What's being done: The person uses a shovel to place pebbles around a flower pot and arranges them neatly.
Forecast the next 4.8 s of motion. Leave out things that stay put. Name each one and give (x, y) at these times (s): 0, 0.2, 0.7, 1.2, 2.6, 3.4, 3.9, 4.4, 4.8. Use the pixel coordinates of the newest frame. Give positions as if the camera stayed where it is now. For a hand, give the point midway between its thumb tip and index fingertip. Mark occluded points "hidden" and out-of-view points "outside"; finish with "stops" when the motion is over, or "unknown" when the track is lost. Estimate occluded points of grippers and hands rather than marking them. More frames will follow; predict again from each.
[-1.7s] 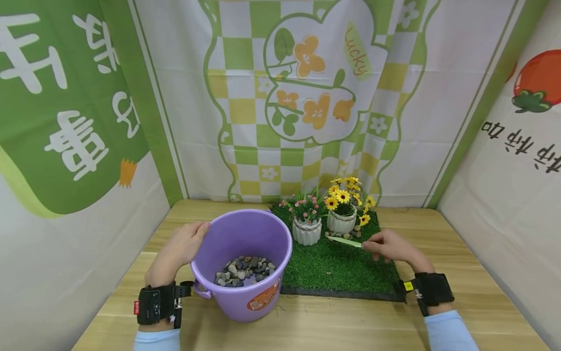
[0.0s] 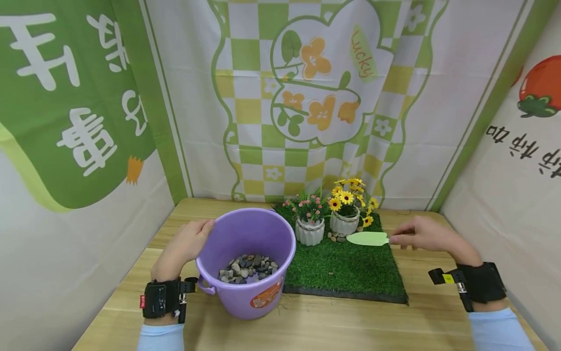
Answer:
light green garden shovel: (374, 239) (375, 236) (372, 227) (365, 223) (312, 218) (286, 232) (276, 239) (266, 248) (266, 255)
right hand: (381, 240) (382, 235) (380, 226) (374, 222) (321, 214) (297, 226) (282, 234) (273, 240) (271, 244)

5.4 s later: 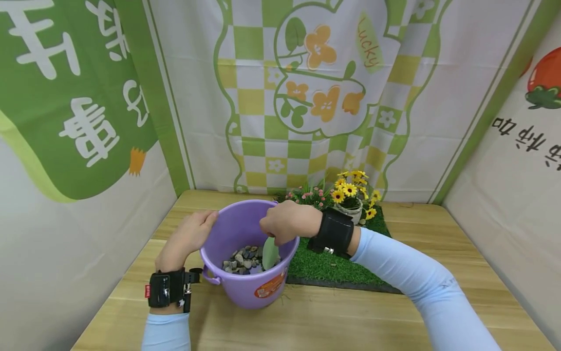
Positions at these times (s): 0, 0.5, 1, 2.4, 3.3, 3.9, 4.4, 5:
light green garden shovel: (271, 250) (268, 255) (266, 255) (259, 258) (248, 263) (247, 260) stops
right hand: (269, 238) (269, 245) (267, 246) (268, 250) (255, 262) (252, 255) (254, 250) (256, 250)

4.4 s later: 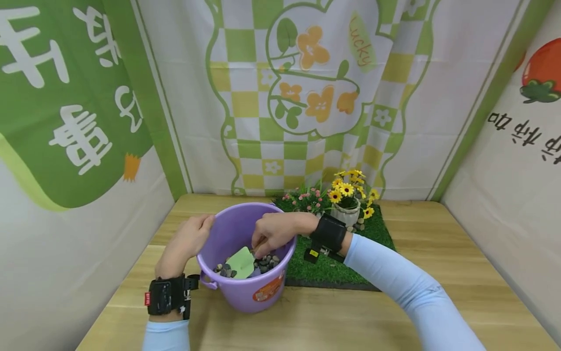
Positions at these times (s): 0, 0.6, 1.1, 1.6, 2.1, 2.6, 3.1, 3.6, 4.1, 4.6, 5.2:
light green garden shovel: (243, 261) (244, 260) (242, 255) (242, 250) (242, 249) (241, 246) (243, 244) (248, 238) (255, 232) (264, 229) (279, 225)
scoopful of pebbles: (225, 270) (224, 267) (221, 262) (218, 257) (217, 253) (217, 247) (221, 244) (227, 238) (233, 233) (242, 230) (256, 225)
right hand: (251, 254) (253, 254) (254, 251) (253, 248) (253, 247) (253, 247) (255, 244) (261, 236) (268, 231) (277, 228) (290, 224)

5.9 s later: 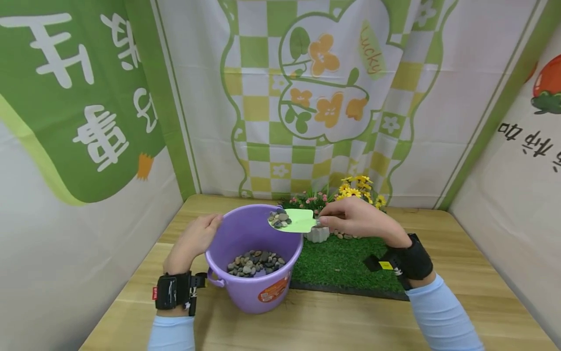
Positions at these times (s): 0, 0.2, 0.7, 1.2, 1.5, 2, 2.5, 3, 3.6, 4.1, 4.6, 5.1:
light green garden shovel: (301, 220) (307, 219) (320, 219) (335, 217) (341, 217) (349, 224) (355, 225) (357, 227) (357, 231) (354, 232) stops
scoopful of pebbles: (280, 219) (286, 218) (300, 216) (315, 213) (322, 212) (331, 219) (338, 220) (339, 222) (340, 228) (339, 230) (337, 232) (335, 234)
right hand: (311, 221) (318, 221) (330, 220) (342, 221) (350, 222) (357, 228) (361, 230) (361, 231) (359, 237) (356, 237) stops

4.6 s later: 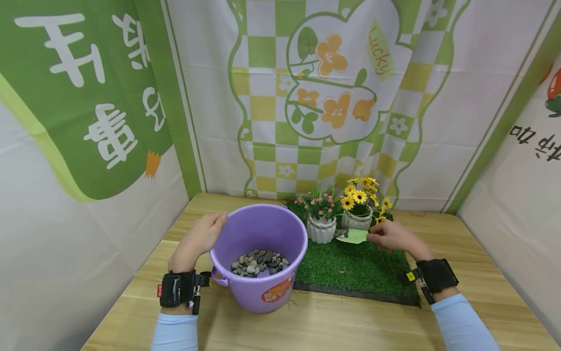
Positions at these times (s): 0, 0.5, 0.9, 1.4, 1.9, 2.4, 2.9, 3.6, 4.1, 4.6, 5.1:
light green garden shovel: (358, 236) (356, 236) (357, 235) (356, 239) (355, 240) (365, 234) (368, 229) (362, 223) (354, 217) (344, 210) (334, 204)
right hand: (359, 239) (358, 239) (358, 238) (357, 240) (358, 242) (368, 235) (371, 229) (367, 225) (361, 218) (352, 210) (342, 204)

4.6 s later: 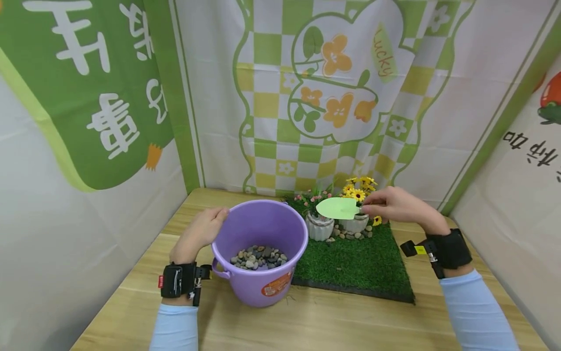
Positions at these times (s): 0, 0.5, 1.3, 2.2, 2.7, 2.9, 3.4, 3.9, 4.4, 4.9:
light green garden shovel: (345, 208) (336, 202) (319, 210) (308, 220) (302, 234) (302, 239) (301, 242) (296, 252) (290, 256) (282, 259)
right hand: (353, 208) (344, 202) (326, 206) (315, 215) (305, 225) (303, 227) (299, 230) (293, 234) (290, 237) (279, 242)

